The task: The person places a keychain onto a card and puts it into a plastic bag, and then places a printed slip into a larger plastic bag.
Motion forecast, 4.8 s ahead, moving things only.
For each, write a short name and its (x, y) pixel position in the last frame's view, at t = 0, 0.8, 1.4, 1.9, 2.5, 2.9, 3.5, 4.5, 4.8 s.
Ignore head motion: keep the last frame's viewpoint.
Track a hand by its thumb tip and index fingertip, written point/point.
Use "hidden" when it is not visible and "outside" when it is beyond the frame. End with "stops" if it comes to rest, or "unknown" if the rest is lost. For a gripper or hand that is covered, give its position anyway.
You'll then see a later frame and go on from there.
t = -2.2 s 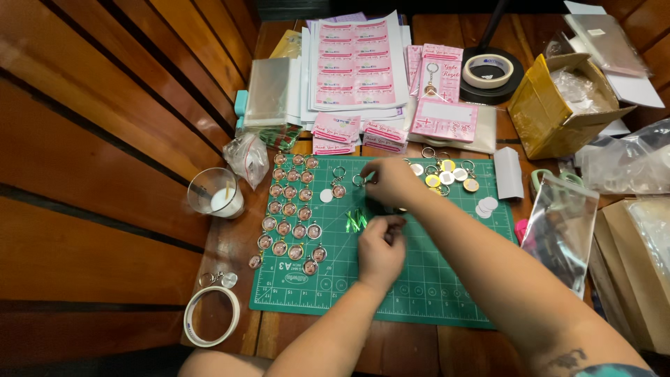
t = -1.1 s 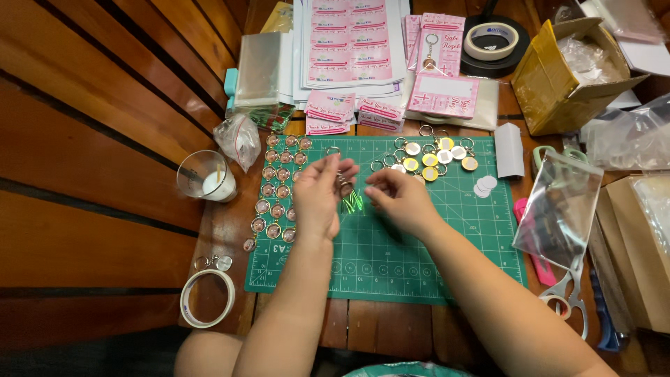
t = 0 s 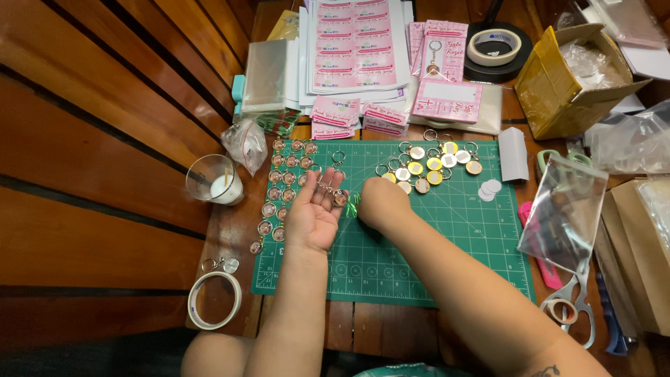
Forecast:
round photo keychain with metal ring: (337, 196) (332, 198) hidden hidden hidden (416, 194) (404, 195) (405, 195) (418, 188)
green twist tie: hidden (368, 191) (402, 187) (409, 185) (408, 182) (414, 178) (409, 178) (403, 176) (419, 173)
left hand: (313, 172)/(321, 171) (311, 175)/(317, 175) (399, 178)/(397, 178) (410, 185)/(408, 178) (408, 176)/(408, 174) (417, 182)/(414, 175) (410, 183)/(406, 173) (394, 180)/(386, 158) (423, 200)/(417, 176)
right hand: (363, 204)/(372, 201) (373, 201)/(373, 196) (405, 197)/(405, 187) (417, 191)/(414, 180) (413, 192)/(411, 180) (413, 184)/(418, 176) (408, 188)/(414, 180) (414, 176)/(409, 178) (425, 167)/(421, 166)

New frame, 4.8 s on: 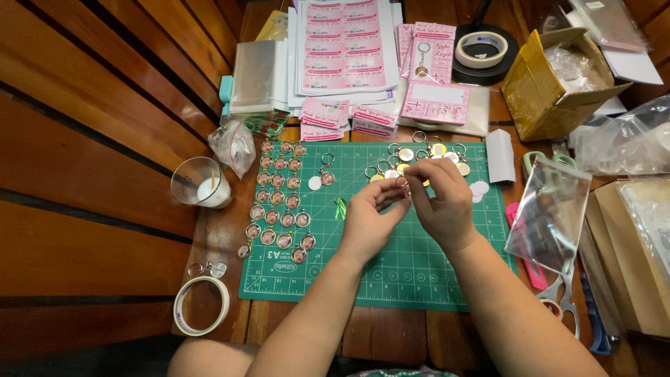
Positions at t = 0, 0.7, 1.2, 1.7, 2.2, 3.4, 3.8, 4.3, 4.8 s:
round photo keychain with metal ring: (405, 191) (432, 200) (439, 202) (432, 192) (442, 186) (444, 193) (438, 194) (440, 189) (442, 190)
pink printed backing card: (435, 102) (435, 102) (452, 100) (451, 102) (449, 97) (450, 180) (447, 178) (446, 182) (450, 182)
green twist tie: (405, 176) (439, 172) (452, 174) (446, 171) (456, 170) (446, 166) (439, 163) (441, 167) (446, 168)
left hand: (410, 203)/(404, 178) (421, 214)/(429, 201) (449, 105)/(452, 79) (448, 119)/(447, 82) (436, 89)/(431, 82) (430, 175)/(439, 166) (427, 171)/(435, 162) (424, 175)/(433, 165) (429, 179)/(438, 171)
right hand: (412, 170)/(408, 169) (445, 170)/(443, 170) (459, 173)/(455, 170) (449, 169)/(448, 168) (462, 169)/(459, 167) (454, 167)/(455, 167) (444, 173)/(445, 172) (450, 171)/(452, 170) (452, 171)/(454, 170)

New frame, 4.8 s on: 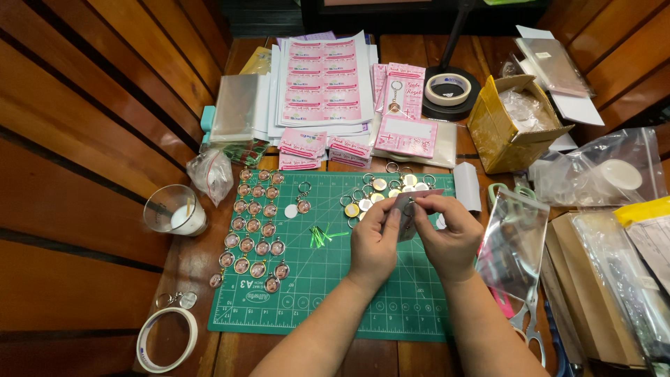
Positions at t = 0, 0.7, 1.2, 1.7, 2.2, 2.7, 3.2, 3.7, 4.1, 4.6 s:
round photo keychain with metal ring: (407, 220) (404, 222) (403, 241) (397, 235) (392, 231) (393, 233) (396, 241) (396, 237) (396, 235) (404, 246)
pink printed backing card: (412, 214) (413, 217) (420, 228) (414, 223) (414, 223) (413, 223) (413, 226) (411, 222) (409, 223) (414, 232)
left hand: (395, 209)/(404, 202) (397, 207)/(404, 196) (401, 210)/(406, 202) (407, 206)/(403, 199) (401, 207)/(397, 199) (403, 209)/(401, 203) (406, 212)/(400, 206) (406, 210)/(399, 205) (404, 211)/(394, 198) (410, 216)/(417, 200)
right hand: (416, 202)/(418, 202) (405, 204)/(406, 202) (407, 211)/(421, 192) (403, 209)/(418, 203) (402, 214)/(405, 191) (408, 212)/(401, 192) (413, 207)/(408, 197) (413, 212)/(409, 201) (410, 218)/(410, 209) (410, 221)/(412, 216)

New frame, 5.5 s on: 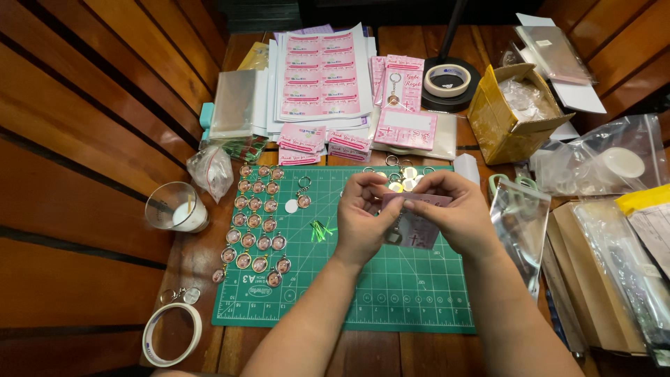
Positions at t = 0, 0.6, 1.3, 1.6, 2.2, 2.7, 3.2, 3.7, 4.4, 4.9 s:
round photo keychain with metal ring: (395, 234) (394, 228) (376, 221) (373, 238) (373, 240) (389, 228) (395, 232) (396, 231) (395, 230) (397, 225)
pink printed backing card: (414, 221) (413, 216) (387, 204) (381, 222) (385, 227) (396, 215) stops
left hand: (402, 199)/(385, 182) (409, 198)/(407, 200) (375, 179)/(373, 198) (371, 197)/(371, 211) (373, 205)/(373, 213) (377, 213)/(385, 214) (387, 211)/(391, 221) (387, 214)/(394, 223) (380, 217)/(386, 218) (397, 225)/(371, 189)
right hand: (403, 204)/(415, 189) (408, 203)/(425, 186) (394, 221)/(416, 197) (400, 244)/(408, 222) (400, 250)/(410, 229) (408, 238)/(421, 223) (390, 244)/(402, 235) (394, 243)/(407, 228) (401, 245)/(403, 232) (407, 250)/(400, 232)

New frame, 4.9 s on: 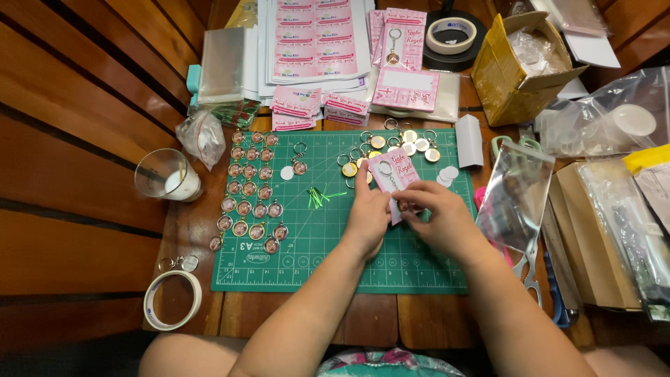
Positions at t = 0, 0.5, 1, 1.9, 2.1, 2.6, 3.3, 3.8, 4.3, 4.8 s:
pink printed backing card: (397, 182) (396, 194) (400, 215) stops
left hand: (395, 189)/(367, 153) (382, 199)/(374, 177) (388, 199)/(390, 193) (390, 194)/(393, 194) (390, 193)/(393, 194) (390, 194)/(393, 194) (392, 195)/(394, 196) (392, 196)/(391, 199) (386, 196)/(388, 196) (438, 113)/(434, 118)
right hand: (404, 216)/(397, 197) (395, 215)/(392, 197) (394, 204)/(390, 185) (392, 204)/(391, 184) (393, 203)/(392, 183) (392, 203)/(393, 184) (394, 204)/(395, 186) (394, 204)/(395, 186) (394, 200)/(393, 182) (394, 200)/(396, 180)

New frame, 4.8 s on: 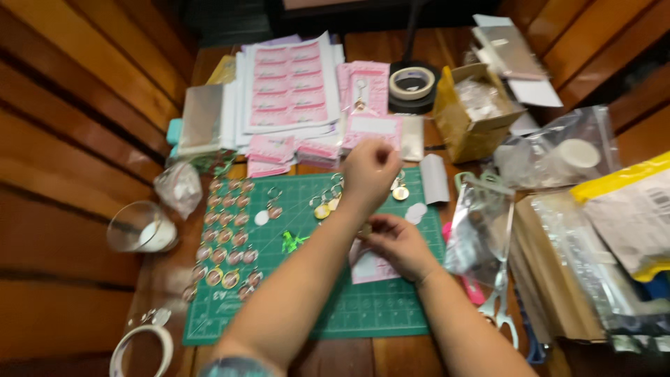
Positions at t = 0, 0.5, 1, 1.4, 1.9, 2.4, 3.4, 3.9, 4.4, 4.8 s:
round photo keychain with metal ring: (365, 229) (365, 229) (366, 228) (370, 233) (364, 232) (341, 233) (342, 235) (344, 236) (342, 237) (344, 231)
pink printed backing card: (373, 258) (373, 258) (373, 258) (373, 258) (371, 237) (352, 218) stops
left hand: (394, 157)/(390, 161) (465, 85)/(460, 89) (365, 159)/(365, 158) (342, 243)/(341, 245) (351, 237)/(348, 233) (334, 223)/(342, 213) (336, 224)/(340, 211) (337, 224)/(341, 210) (336, 224)/(338, 209) (328, 223)/(331, 208)
right hand: (364, 238)/(365, 219) (362, 245)/(366, 235) (366, 239)/(364, 221) (375, 242)/(372, 225) (368, 244)/(366, 224) (343, 250)/(338, 235) (345, 254)/(339, 239) (346, 255)/(339, 240) (345, 255)/(336, 238) (380, 216)/(389, 197)

